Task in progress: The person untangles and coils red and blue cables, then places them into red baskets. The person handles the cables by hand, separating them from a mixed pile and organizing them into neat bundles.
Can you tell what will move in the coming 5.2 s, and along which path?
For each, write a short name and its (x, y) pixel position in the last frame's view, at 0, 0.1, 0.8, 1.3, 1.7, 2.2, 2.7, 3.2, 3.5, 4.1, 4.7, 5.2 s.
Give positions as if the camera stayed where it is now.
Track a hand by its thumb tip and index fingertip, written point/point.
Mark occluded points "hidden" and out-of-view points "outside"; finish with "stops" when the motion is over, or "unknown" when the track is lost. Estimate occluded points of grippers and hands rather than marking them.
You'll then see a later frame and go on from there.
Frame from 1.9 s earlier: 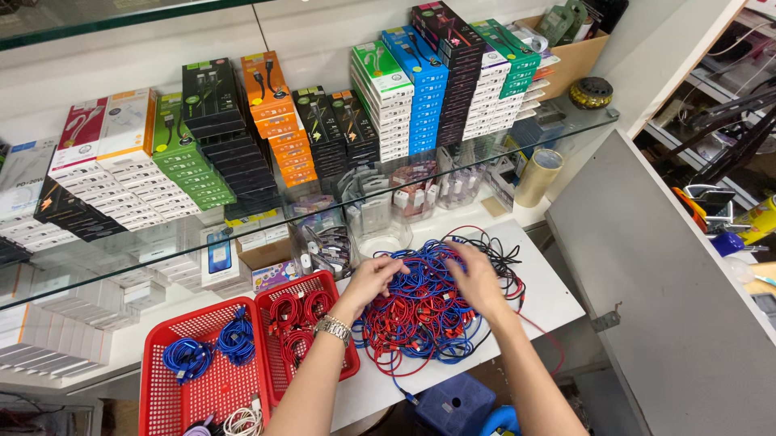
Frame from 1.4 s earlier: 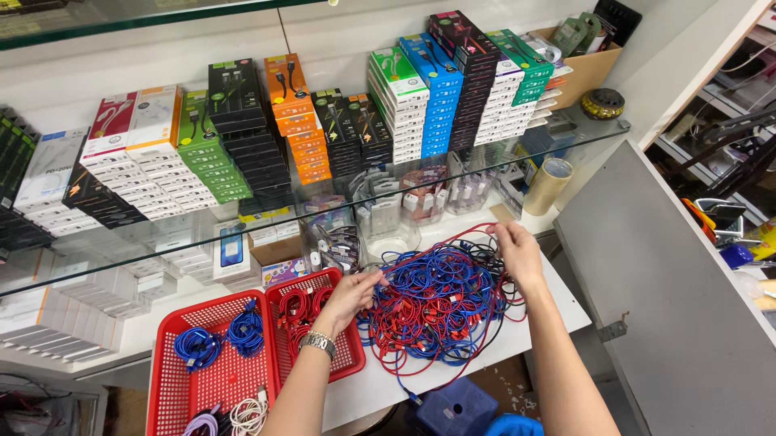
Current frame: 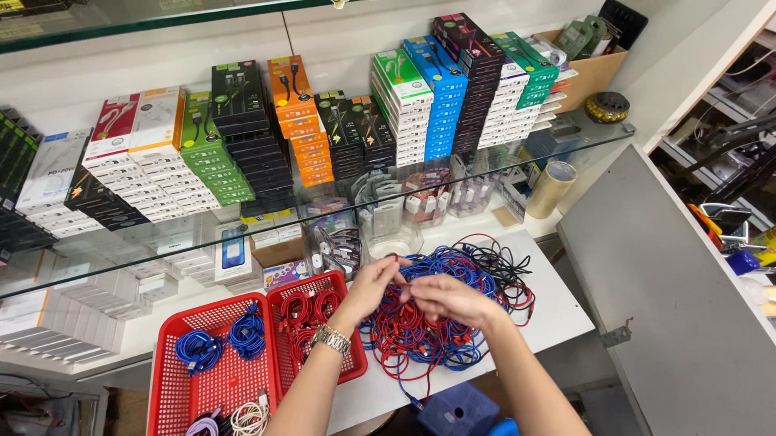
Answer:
red cable: (404, 283) (421, 283) (422, 266) (430, 261) (421, 295) (385, 243) (413, 286) (400, 277) (406, 295) (417, 278) stops
left hand: (398, 260)/(409, 263) (414, 274)/(421, 289) (429, 263)/(429, 267) (425, 252)/(440, 258) (414, 282)/(410, 292) (384, 229)/(397, 230) (404, 278)/(407, 292) (405, 272)/(404, 276) (402, 284)/(413, 296) (415, 284)/(415, 286) (417, 284)/(419, 282) (404, 282)/(411, 280)
right hand: (414, 288)/(406, 304) (431, 277)/(426, 289) (442, 305)/(429, 314) (443, 282)/(438, 291) (444, 290)/(439, 301) (414, 301)/(403, 306) (450, 261)/(446, 263) (410, 299)/(414, 297) (414, 293)/(410, 277) (441, 279)/(439, 268) (424, 282)/(428, 275) (436, 270)/(420, 267)

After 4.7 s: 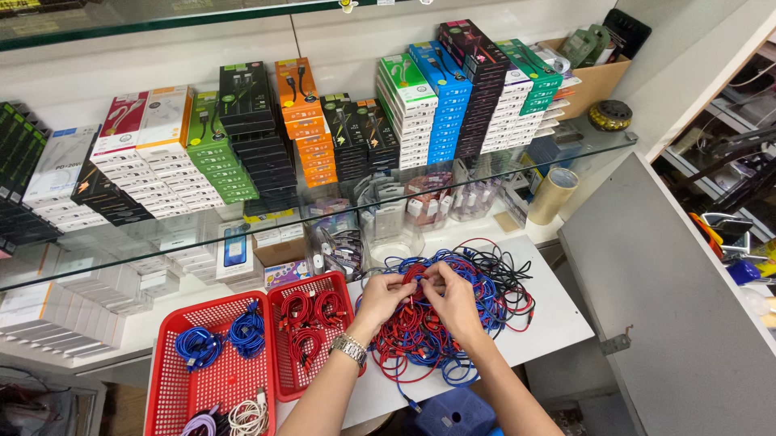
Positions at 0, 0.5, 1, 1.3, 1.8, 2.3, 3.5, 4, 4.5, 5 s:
red cable: (416, 277) (416, 278) (368, 300) (323, 308) (228, 384) (229, 362) (316, 330) (308, 366) stops
black cable: hidden hidden hidden hidden hidden hidden hidden hidden (449, 286) (464, 297)
left hand: (415, 285)/(417, 283) (402, 282)/(409, 280) (359, 303)/(364, 301) (313, 319)/(319, 313) (219, 392)/(207, 388) (207, 368)/(208, 363) (313, 326)/(313, 322) (399, 290)/(398, 279) (436, 274)/(442, 285) (431, 277)/(444, 279)
right hand: (421, 282)/(426, 276) (434, 271)/(418, 268) (380, 292)/(373, 285) (337, 305)/(329, 301) (236, 371)/(222, 366) (240, 349)/(232, 344) (324, 325)/(323, 319) (433, 281)/(440, 272) (456, 286)/(457, 280) (496, 283)/(499, 284)

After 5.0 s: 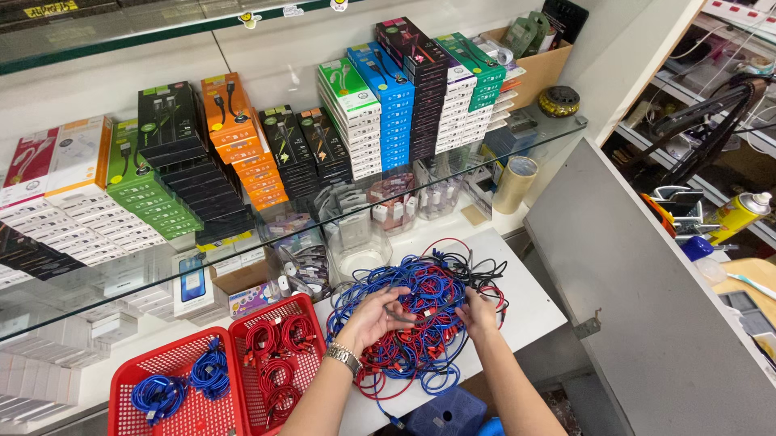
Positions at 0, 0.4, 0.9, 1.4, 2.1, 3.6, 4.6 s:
black cable: (432, 304) (400, 282) (413, 308) (364, 289) (379, 291) (353, 282) (374, 276)
left hand: (395, 291)/(408, 290) (383, 274)/(391, 283) (399, 310)/(413, 314) (343, 297)/(350, 298) (363, 297)/(371, 305) (331, 294)/(346, 305) (358, 290)/(371, 314)
right hand: (462, 284)/(466, 285) (420, 286)/(417, 264) (444, 281)/(426, 285) (405, 274)/(398, 275) (401, 286)/(397, 284) (379, 271)/(375, 275) (403, 260)/(394, 270)

